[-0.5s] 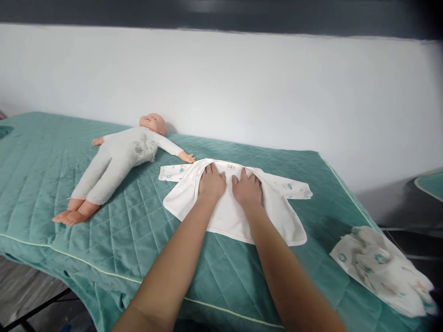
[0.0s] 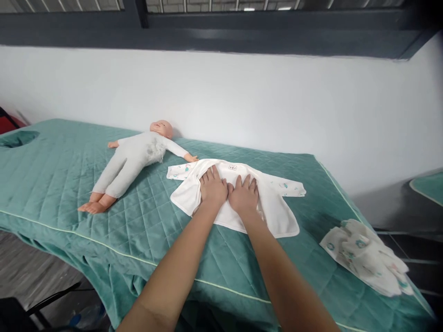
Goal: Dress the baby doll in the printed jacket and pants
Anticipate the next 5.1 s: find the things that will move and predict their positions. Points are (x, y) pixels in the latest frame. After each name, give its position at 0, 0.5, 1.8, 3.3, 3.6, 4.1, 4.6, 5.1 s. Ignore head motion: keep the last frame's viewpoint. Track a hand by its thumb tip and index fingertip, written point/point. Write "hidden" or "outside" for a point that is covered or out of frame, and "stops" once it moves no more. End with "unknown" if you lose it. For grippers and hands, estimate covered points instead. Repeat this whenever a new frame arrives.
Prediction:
baby doll: (138, 152) (138, 152) (143, 152) (243, 186) (249, 191) (260, 196) (257, 196) (257, 189)
printed baby jacket: (233, 196) (232, 196) (219, 199) (214, 197) (217, 198) (220, 198) (219, 198) (224, 194)
left hand: (224, 179)/(212, 166) (217, 177)/(212, 159) (128, 149)/(138, 157) (207, 172)/(206, 171) (199, 165)/(199, 167) (192, 164)/(195, 165) (196, 169)/(196, 169) (196, 175)/(190, 172)
right hand: (231, 184)/(241, 176) (225, 196)/(232, 184) unknown

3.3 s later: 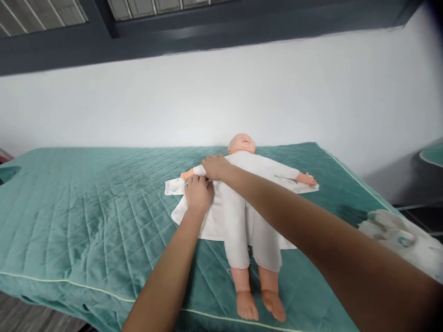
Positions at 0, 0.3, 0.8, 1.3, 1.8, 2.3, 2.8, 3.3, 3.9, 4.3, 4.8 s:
baby doll: (249, 189) (258, 195) (271, 199) (268, 201) (266, 192) (257, 191) (247, 194) (238, 196) (232, 195) (224, 197) (224, 196)
printed baby jacket: (220, 207) (224, 208) (228, 208) (226, 208) (230, 202) (224, 203) (241, 199) (245, 201) (257, 203) stops
left hand: (209, 181)/(207, 180) (198, 175)/(199, 177) (191, 175)/(194, 175) (196, 180)/(196, 179) (197, 187)/(190, 184) (212, 176)/(210, 179) (224, 160)/(222, 166) (244, 179)/(247, 178) (278, 165)/(277, 159) (271, 181)/(277, 179) (262, 171)/(269, 165)
right hand: (205, 175)/(204, 167) (206, 174)/(210, 166) (213, 180)/(221, 175) (222, 170)/(224, 163) (284, 171)/(288, 171) (277, 172)/(283, 163) unknown

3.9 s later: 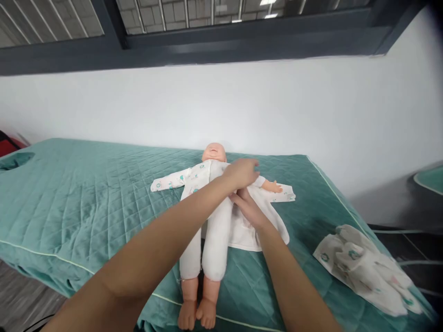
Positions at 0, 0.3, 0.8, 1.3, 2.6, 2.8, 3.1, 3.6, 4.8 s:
baby doll: (211, 196) (206, 197) (207, 196) (205, 196) (208, 206) stops
printed baby jacket: (225, 203) (225, 203) (234, 208) (231, 198) (212, 194) (209, 195) stops
left hand: (254, 172)/(256, 167) (250, 187)/(257, 186) (243, 177)/(251, 172) (239, 178)/(245, 178) (211, 159)/(218, 159) (197, 162)/(204, 163) (177, 195)/(183, 193) (179, 232)/(183, 224) (177, 223)/(179, 217)
right hand: (228, 191)/(229, 175) (226, 199)/(222, 192) (254, 191)/(257, 191) (287, 179)/(286, 184) (243, 202)/(234, 186) (259, 188)/(255, 179) (238, 193)/(236, 185) (229, 226)/(232, 216) (236, 223)/(237, 203)

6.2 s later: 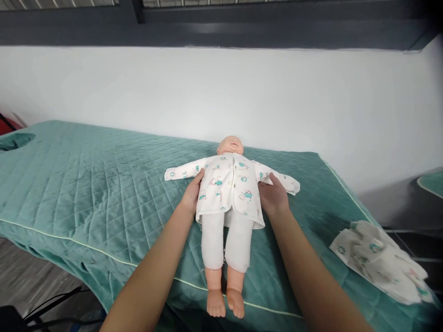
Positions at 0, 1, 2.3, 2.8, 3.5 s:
baby doll: (229, 200) (228, 199) (229, 198) (232, 194) (232, 186)
printed baby jacket: (230, 186) (231, 185) (229, 186) (232, 181) (232, 174)
left hand: (207, 169)/(218, 171) (161, 167)/(167, 161) (202, 180)/(207, 180) (211, 172)/(217, 173) (212, 168)/(218, 168)
right hand: (269, 173)/(261, 169) (303, 181)/(300, 175) (257, 182)/(251, 179) (253, 176)/(246, 172) (253, 168)/(245, 164)

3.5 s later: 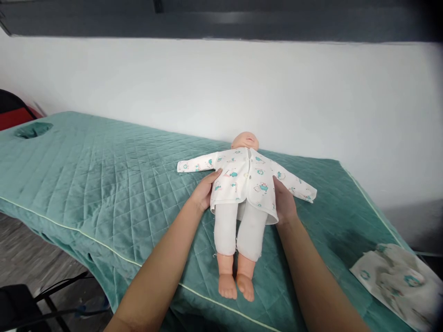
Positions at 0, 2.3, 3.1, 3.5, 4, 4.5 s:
left hand: (222, 170)/(229, 171) (178, 165)/(172, 160) (212, 215)/(212, 200) (217, 215)/(216, 201) (217, 203)/(221, 192) (218, 200)/(222, 199)
right hand: (268, 175)/(258, 169) (311, 194)/(335, 189) (268, 220)/(275, 206) (273, 217)/(275, 209) (279, 220)/(277, 216) (279, 220)/(277, 217)

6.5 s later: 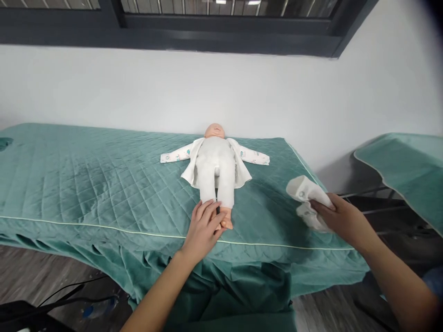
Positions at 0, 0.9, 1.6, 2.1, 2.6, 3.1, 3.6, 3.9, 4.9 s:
printed baby pants: (311, 203) (251, 213) (313, 259) hidden hidden hidden hidden hidden (227, 225)
left hand: (223, 226)/(227, 215) (227, 233)/(224, 215) (289, 180)/(265, 145) unknown
right hand: (309, 201)/(318, 205) (255, 225)/(238, 223) (280, 122)/(306, 129) unknown

